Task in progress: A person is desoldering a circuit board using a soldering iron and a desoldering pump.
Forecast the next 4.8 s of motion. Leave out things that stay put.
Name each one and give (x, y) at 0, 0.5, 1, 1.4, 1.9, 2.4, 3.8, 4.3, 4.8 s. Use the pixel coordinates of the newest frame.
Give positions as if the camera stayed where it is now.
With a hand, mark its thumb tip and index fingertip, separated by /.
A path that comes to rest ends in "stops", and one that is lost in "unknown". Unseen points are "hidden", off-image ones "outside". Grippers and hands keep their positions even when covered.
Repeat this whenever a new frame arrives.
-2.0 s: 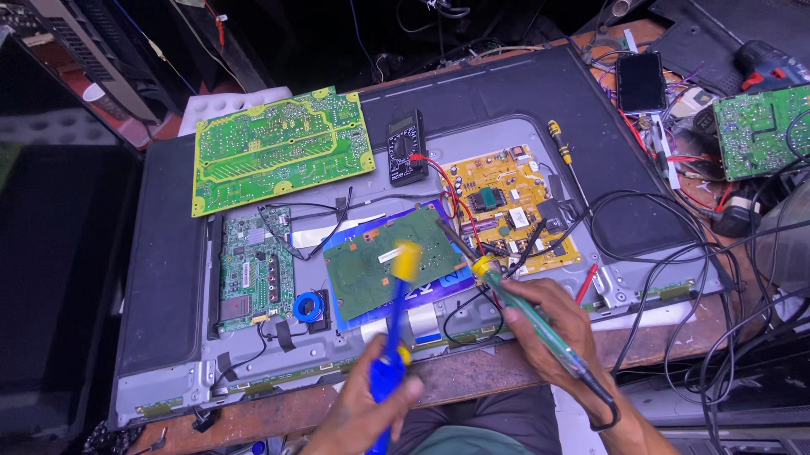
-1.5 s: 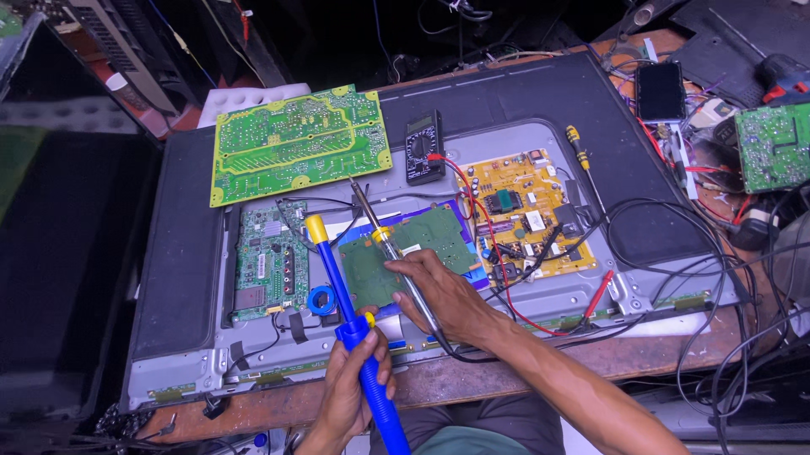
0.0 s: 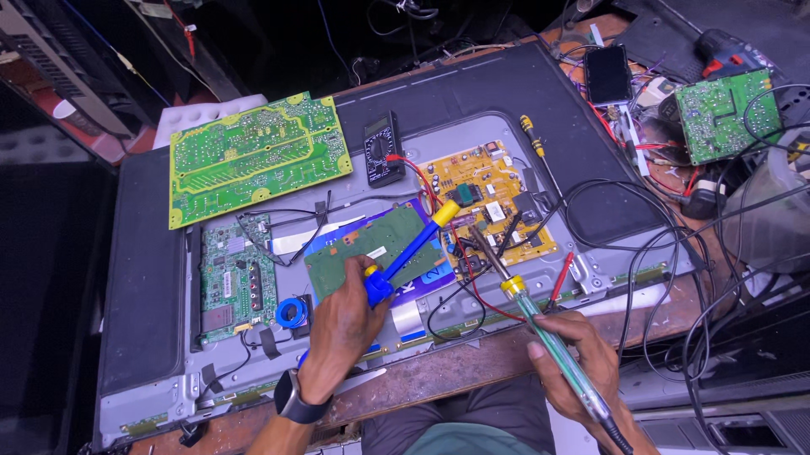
blue and yellow desoldering pump: (376, 288) (366, 338) (399, 390) (315, 325) (323, 301) (317, 305) (388, 340) (397, 312) (345, 305)
soldering iron with green handle: (532, 316) (525, 290) (476, 279) (431, 260) (396, 255) (402, 251) (378, 166) (339, 248) (469, 217)
small dark green circuit board with white label: (372, 257) (357, 255) (357, 255) (357, 255) (357, 254) stops
left hand: (388, 298)/(370, 269) (391, 349)/(369, 322) (428, 411)/(403, 367) (352, 324)/(314, 308) (349, 302)/(317, 286) (349, 302)/(316, 290) (409, 352)/(406, 332) (427, 319)/(401, 308) (316, 308)/(370, 288)
right hand: (537, 346)/(544, 321) (530, 321)/(534, 297) (493, 308)/(487, 279) (421, 301)/(423, 271) (426, 285)/(395, 269) (428, 279)/(399, 263) (378, 194)/(372, 166) (338, 271)/(330, 250) (470, 251)/(469, 229)

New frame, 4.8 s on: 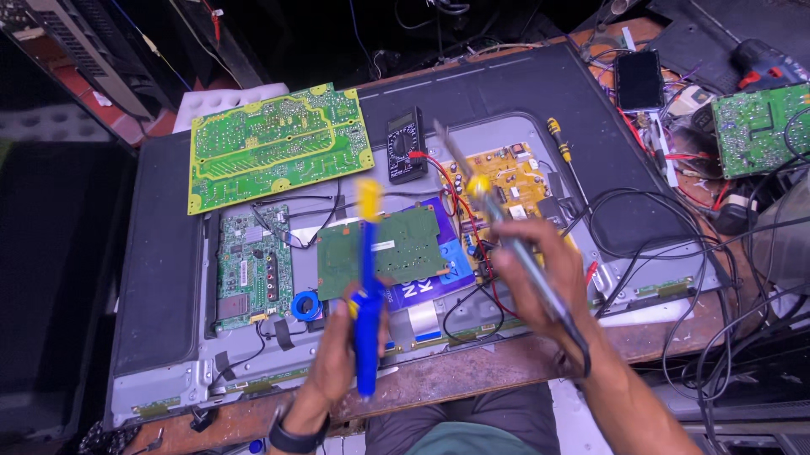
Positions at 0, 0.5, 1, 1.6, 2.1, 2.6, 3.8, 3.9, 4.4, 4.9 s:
blue and yellow desoldering pump: (367, 303) (332, 201) (353, 205) (360, 204) (359, 204) (367, 201) (326, 307) (389, 347) (418, 399) (436, 393)
soldering iron with green handle: (501, 221) (487, 344) (477, 345) (471, 352) (471, 351) (475, 348) (531, 266) (540, 257) (418, 334) (386, 337)
left hand: (338, 305)/(392, 287) (327, 217)/(329, 179) (350, 223)/(348, 182) (362, 224)/(357, 181) (359, 222)/(356, 181) (368, 218)/(366, 176) (374, 346)/(333, 279) (419, 368)/(402, 336) (406, 420)/(425, 375) (437, 393)/(440, 358)
right hand: (500, 256)/(499, 234) (491, 361)/(486, 333) (480, 361)/(474, 333) (467, 369)/(460, 341) (469, 368)/(463, 338) (473, 363)/(467, 333) (535, 304)/(536, 264) (556, 294)/(546, 251) (442, 364)/(404, 337) (400, 372)/(370, 337)

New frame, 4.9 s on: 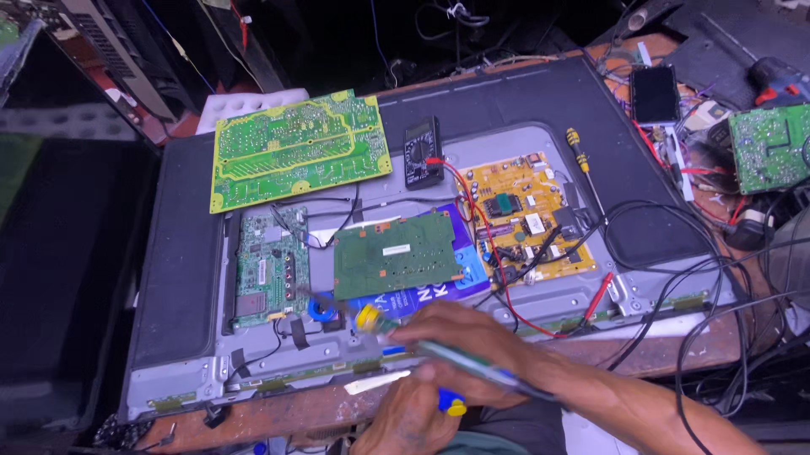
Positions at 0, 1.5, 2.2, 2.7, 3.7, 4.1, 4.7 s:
blue and yellow desoldering pump: (447, 401) (325, 278) (279, 278) (322, 228) (364, 210) stops
soldering iron with green handle: (408, 339) (444, 258) (484, 326) (491, 342) (477, 340) stops
small dark green circuit board with white label: (396, 254) (378, 258) (371, 261) (380, 256) stops
left hand: (448, 401)/(452, 366) (373, 300)/(315, 275) (312, 273)/(282, 268) (325, 255)/(320, 203) (366, 225)/(365, 187) stops
right hand: (422, 373)/(391, 338) (436, 278)/(431, 255) (478, 342)/(478, 315) (488, 353)/(484, 331) (477, 352)/(475, 332) (481, 351)/(476, 331) (474, 353)/(469, 334)

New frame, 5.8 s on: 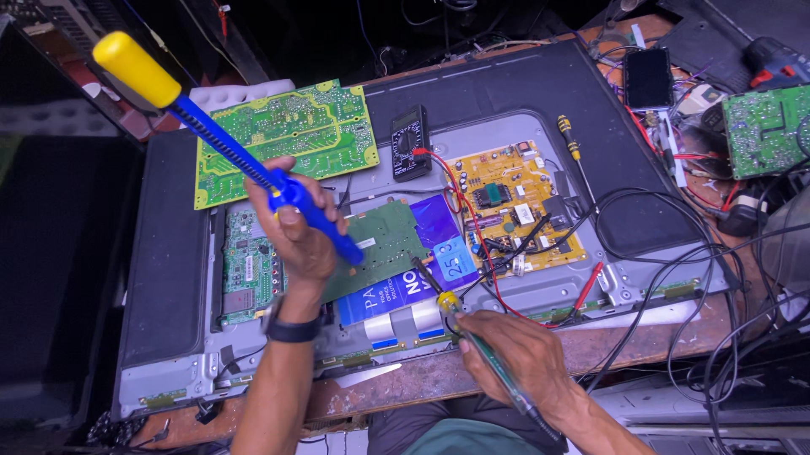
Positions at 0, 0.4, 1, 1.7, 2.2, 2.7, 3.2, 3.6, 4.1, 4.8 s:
blue and yellow desoldering pump: (289, 197) (268, 289) (247, 315) (360, 249) (328, 244) (358, 245) (350, 241) (352, 230) (367, 236) (371, 239)
soldering iron with green handle: (468, 332) (470, 302) (478, 297) (420, 247) (419, 224) (412, 235) (417, 237) (456, 263) (483, 340) (471, 338)
blue spool of solder wire: (295, 317) (295, 317) (274, 324) (376, 272) hidden hidden hidden hidden hidden hidden
left hand: (285, 210)/(289, 170) (310, 308)/(273, 290) (295, 330)/(263, 299) (386, 288)/(372, 236) (342, 276)/(326, 233) (378, 262)/(363, 227) (371, 258)/(356, 226) (367, 251)/(351, 213) (382, 254)/(369, 229) (385, 259)/(376, 233)
right hand: (464, 342)/(459, 324) (464, 313)/(462, 290) (471, 310)/(469, 288) (414, 261)/(400, 249) (406, 239)/(403, 235) (397, 243)/(396, 241) (406, 248)/(401, 244) (445, 272)/(434, 253) (479, 346)/(472, 324) (468, 343)/(461, 321)

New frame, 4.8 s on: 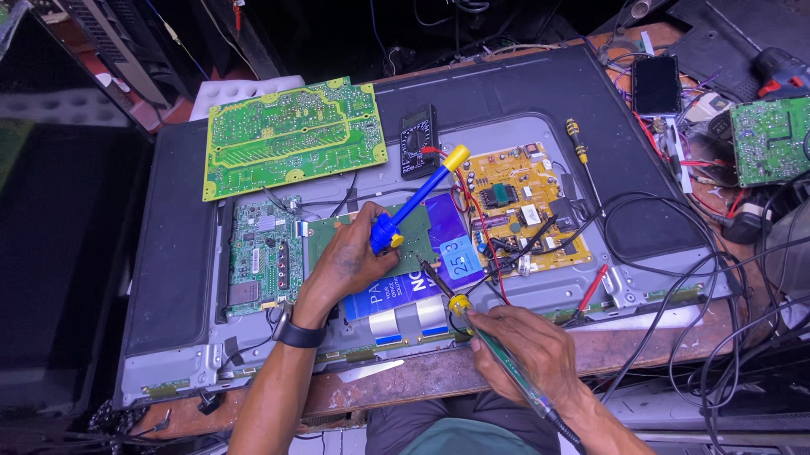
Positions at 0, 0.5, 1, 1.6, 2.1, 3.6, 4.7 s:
blue and yellow desoldering pump: (383, 233) (383, 232) (385, 232) (372, 232) (365, 234) (392, 219) (398, 218)
soldering iron with green handle: (481, 332) (480, 333) (480, 335) (458, 260) (449, 231) (494, 295) (499, 289)
left hand: (396, 254)/(388, 227) (395, 254)/(388, 226) (397, 254)/(390, 225) (380, 256)/(372, 221) (376, 256)/(367, 224) (400, 237)/(387, 205) (403, 241)/(395, 208)
right hand: (478, 338)/(471, 315) (476, 338)/(470, 315) (475, 338)/(469, 317) (444, 277)/(438, 261) (438, 244)/(434, 227) (482, 296)/(478, 274) (490, 286)/(480, 269)

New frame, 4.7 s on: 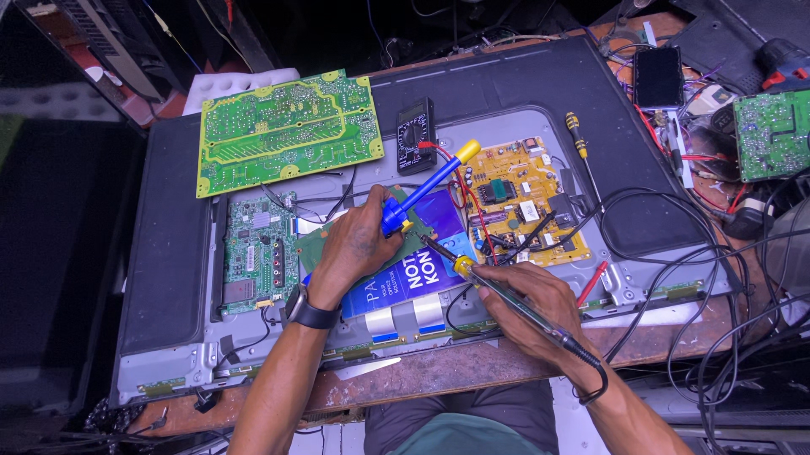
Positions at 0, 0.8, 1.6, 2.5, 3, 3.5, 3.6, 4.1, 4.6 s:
blue and yellow desoldering pump: (392, 216) (328, 225) (361, 228) (371, 230) (352, 222) (367, 299) (388, 318) (432, 344) (428, 352)
soldering iron with green handle: (494, 289) (493, 292) (486, 295) (485, 293) (484, 296) (529, 246) (499, 246) (454, 261) (550, 244)
left hand: (397, 240)/(389, 206) (344, 240)/(326, 215) (374, 249)/(361, 216) (379, 251)/(370, 219) (365, 237)/(348, 212) (367, 324)/(373, 285) (382, 342)/(388, 308) (443, 342)/(453, 316) (456, 384)/(441, 338)
right hand: (485, 286)/(475, 269) (483, 291)/(472, 272) (480, 293)/(468, 274) (479, 291)/(469, 273) (479, 295)/(467, 279) (524, 254)/(515, 223) (495, 251)/(481, 224) (455, 272)/(442, 241) (548, 247)/(543, 220)

